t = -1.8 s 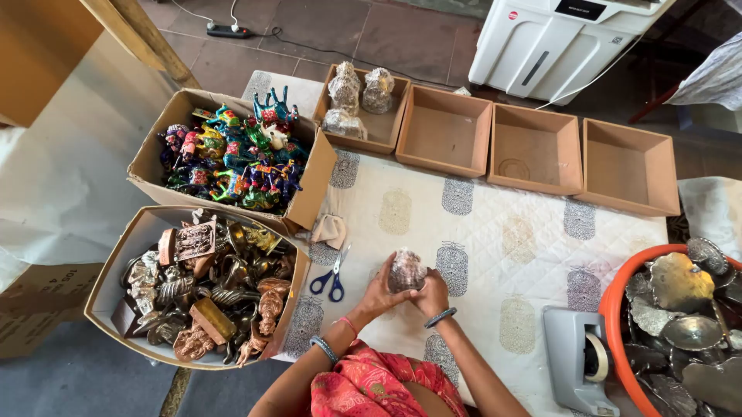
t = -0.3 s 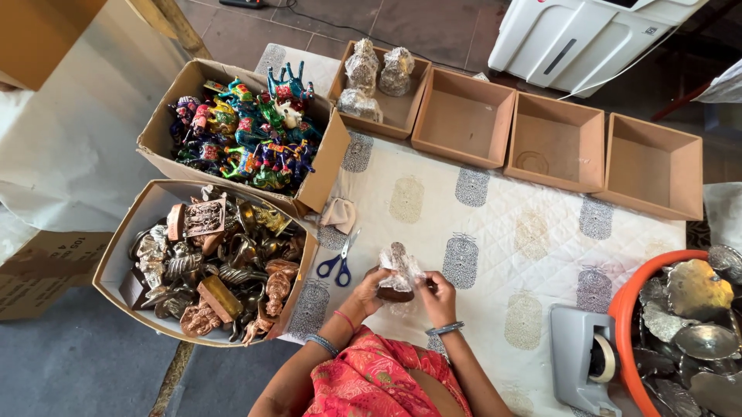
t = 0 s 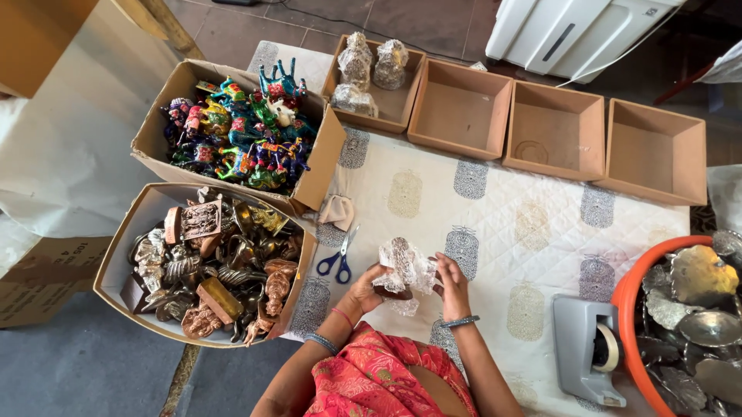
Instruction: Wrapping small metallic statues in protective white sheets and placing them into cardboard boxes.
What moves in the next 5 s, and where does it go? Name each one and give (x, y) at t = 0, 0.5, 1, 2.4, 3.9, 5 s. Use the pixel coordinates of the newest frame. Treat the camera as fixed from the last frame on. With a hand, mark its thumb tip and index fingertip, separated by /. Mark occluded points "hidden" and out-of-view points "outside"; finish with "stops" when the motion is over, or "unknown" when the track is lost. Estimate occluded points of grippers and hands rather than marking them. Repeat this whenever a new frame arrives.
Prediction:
small metal statue in plastic wrap: (400, 272) (393, 274) (392, 271) (393, 275) (405, 254) (403, 253)
left hand: (388, 269)/(401, 260) (387, 276)/(391, 263) (387, 274)/(395, 258) (390, 280)/(401, 266) (405, 272)/(393, 257) (400, 278)/(404, 268)
right hand: (441, 263)/(437, 255) (408, 281)/(403, 276) (415, 281)/(414, 271) (403, 291)/(399, 280) (419, 274)/(422, 268) (418, 275)/(422, 256)

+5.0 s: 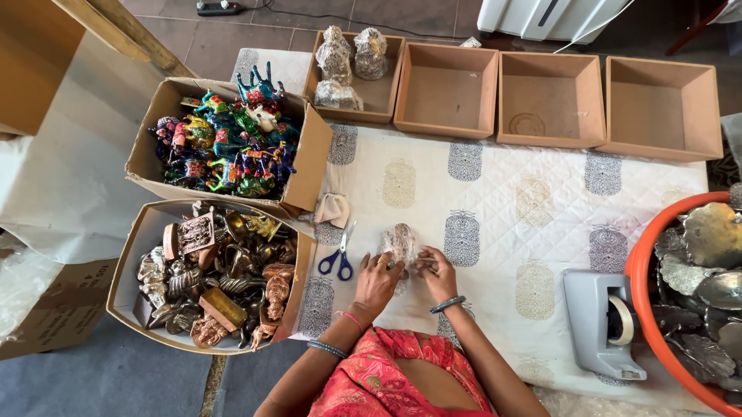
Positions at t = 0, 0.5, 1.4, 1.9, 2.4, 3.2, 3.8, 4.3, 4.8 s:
left hand: (400, 273)/(402, 262) (398, 277)/(400, 258) (379, 270)/(385, 261) (395, 280)/(386, 262) (392, 276)/(384, 264) (397, 279)/(393, 269) stops
right hand: (420, 267)/(422, 247) (413, 270)/(402, 255) (404, 268)/(401, 249) (400, 266)/(395, 258) (396, 265)/(394, 258) (401, 264)/(402, 251) (524, 314)/(523, 309) (646, 358)/(645, 350) (635, 357)/(633, 355)

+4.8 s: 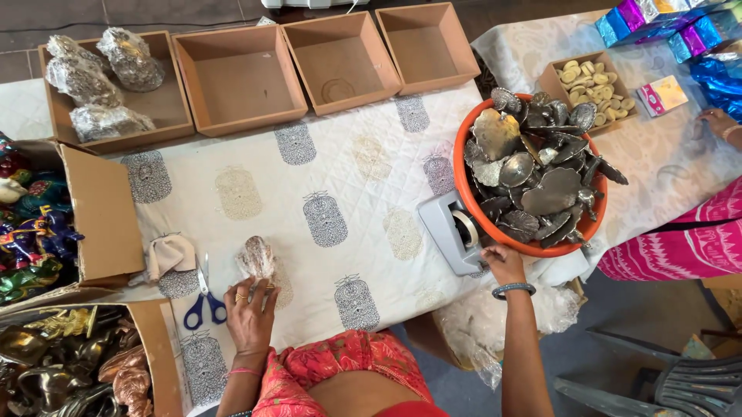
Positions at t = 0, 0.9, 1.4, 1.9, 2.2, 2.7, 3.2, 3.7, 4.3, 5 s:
small metal statue in plastic wrap: (257, 262) (262, 261) (268, 275) (255, 276) (261, 269) (265, 269) (264, 269) (261, 270) (255, 272) (266, 273)
left hand: (276, 290)/(266, 281) (278, 290)/(269, 282) (296, 300)/(286, 290) (287, 299)/(285, 289) (288, 296)/(281, 287) (287, 297)/(276, 283) (286, 297)/(275, 287) (276, 299)/(260, 292) (270, 299)/(255, 292) (267, 304)/(243, 286)
right hand: (484, 251)/(482, 250) (496, 271)/(497, 272) (393, 273)/(394, 275) (256, 273)/(267, 269) (270, 272)/(282, 271) (278, 271)/(283, 271) (275, 276)/(283, 276) (276, 282)/(289, 286) (457, 248)/(457, 244) (298, 290)/(283, 264)

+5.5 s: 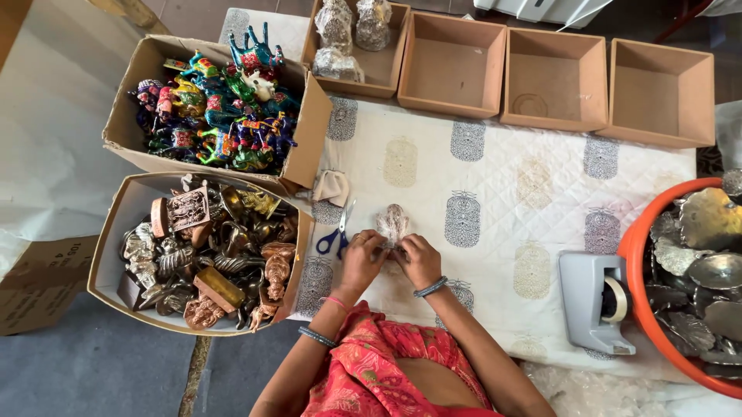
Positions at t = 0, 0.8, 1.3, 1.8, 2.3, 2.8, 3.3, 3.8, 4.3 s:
left hand: (385, 251)/(384, 240) (373, 235)/(369, 229) (384, 254)/(377, 249) (376, 252)/(383, 234) (380, 241)/(380, 223) (383, 240)/(381, 221) (383, 243)/(385, 222) (386, 238)/(389, 217) (398, 223)/(394, 214)
right hand: (395, 252)/(400, 244) (402, 236)/(406, 225) (390, 241)/(398, 237) (401, 253)/(408, 234) (418, 246)/(424, 221) (405, 240)/(406, 232) (402, 233)/(399, 228) (403, 231)/(402, 228) (406, 221)/(415, 214)

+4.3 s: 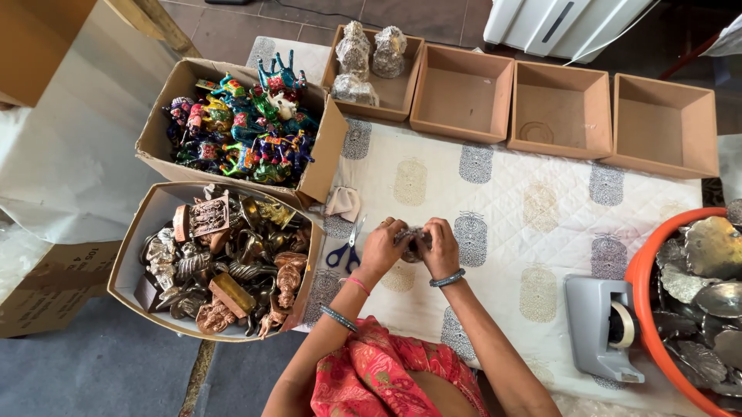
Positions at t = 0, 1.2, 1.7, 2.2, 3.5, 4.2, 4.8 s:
small metal statue in plastic wrap: (412, 243) (411, 231) (411, 231) (411, 231) (418, 231) (414, 227) (421, 234)
left hand: (409, 237)/(406, 229) (401, 224)/(398, 215) (401, 227)/(399, 217) (401, 226)/(398, 216) (408, 230)/(405, 220) (402, 224)/(397, 215) (412, 232)/(410, 223)
right hand: (416, 236)/(426, 229) (429, 248)/(446, 228) (439, 250)/(436, 247) (431, 236)/(432, 233) (423, 264)/(420, 258) (424, 255)/(429, 235) (423, 237)/(438, 226)

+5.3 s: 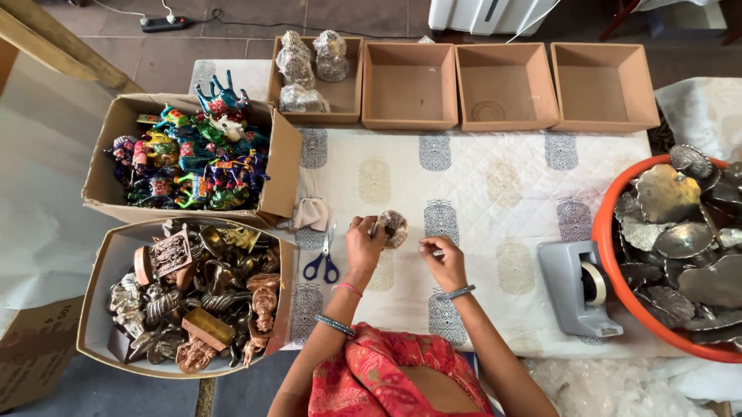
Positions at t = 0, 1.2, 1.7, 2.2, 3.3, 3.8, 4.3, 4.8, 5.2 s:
left hand: (380, 226)/(378, 218) (374, 223)/(367, 214) (372, 221)/(366, 213) (372, 224)/(362, 221) (373, 233)/(369, 225) (370, 234)/(370, 225) (370, 226)/(367, 223) stops
right hand: (421, 247)/(421, 243) (610, 329)/(613, 326) (627, 343)/(623, 341) (619, 341)/(625, 340) (386, 224)/(387, 227) (384, 227)/(385, 227) (379, 230)/(381, 230) (391, 239)/(387, 234) (366, 261)/(370, 243)

